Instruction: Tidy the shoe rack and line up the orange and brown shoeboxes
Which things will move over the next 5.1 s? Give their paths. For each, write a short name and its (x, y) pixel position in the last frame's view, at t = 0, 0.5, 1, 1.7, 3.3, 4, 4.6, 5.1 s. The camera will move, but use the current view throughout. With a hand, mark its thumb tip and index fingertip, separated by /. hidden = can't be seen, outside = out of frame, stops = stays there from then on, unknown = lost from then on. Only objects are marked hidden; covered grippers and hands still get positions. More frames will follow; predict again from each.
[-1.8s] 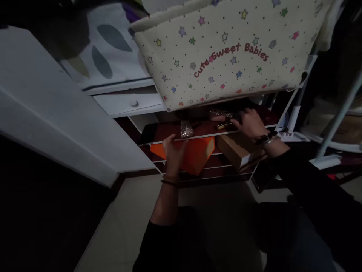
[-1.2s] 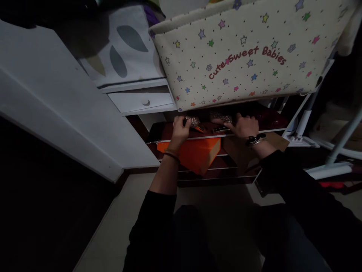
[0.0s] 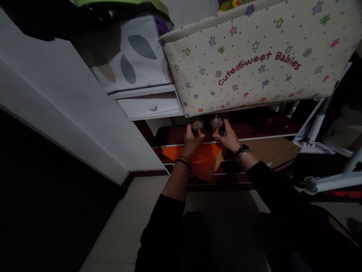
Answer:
dark red shoe: (269, 125) (269, 125) (269, 125) (257, 115) (243, 122) stops
dark red shoe: (284, 125) (284, 125) (285, 126) (278, 120) (261, 121) stops
brown shoebox: (270, 153) (270, 153) (270, 153) (270, 153) (270, 153) (266, 155) (272, 166) (284, 183)
right hand: (211, 135)/(218, 119) (211, 137)/(216, 122) (275, 130)/(290, 115) (272, 126)/(286, 113) (259, 128)/(268, 113) (280, 157)/(285, 145) (273, 197)/(275, 179) (289, 223)/(286, 220)

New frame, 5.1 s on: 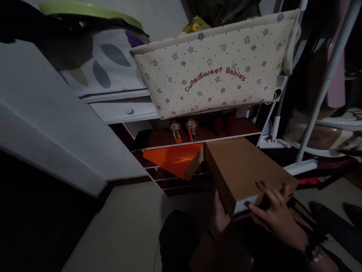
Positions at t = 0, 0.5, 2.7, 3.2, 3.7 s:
brown shoebox: (247, 174) (267, 196) (231, 154) (228, 150) (229, 151)
left hand: (218, 186)/(231, 184) (228, 191)/(218, 182) unknown

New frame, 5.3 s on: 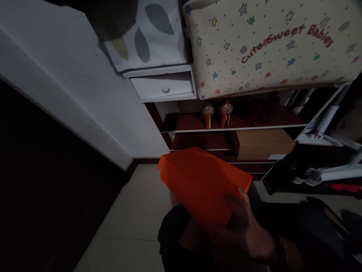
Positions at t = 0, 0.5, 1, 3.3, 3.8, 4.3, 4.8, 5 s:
orange shoebox: (203, 186) (211, 182) (213, 159) (208, 144) stops
right hand: (218, 228)/(210, 224) (240, 191)/(243, 178) (236, 172)/(235, 170) (282, 139)/(275, 138) unknown

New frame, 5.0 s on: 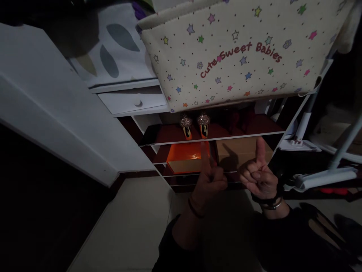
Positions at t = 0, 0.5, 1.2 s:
left hand: (229, 184)/(208, 144) (228, 186)/(212, 148) (226, 210)/(220, 216)
right hand: (252, 173)/(255, 137) (256, 175)/(262, 143) (231, 212)/(237, 222)

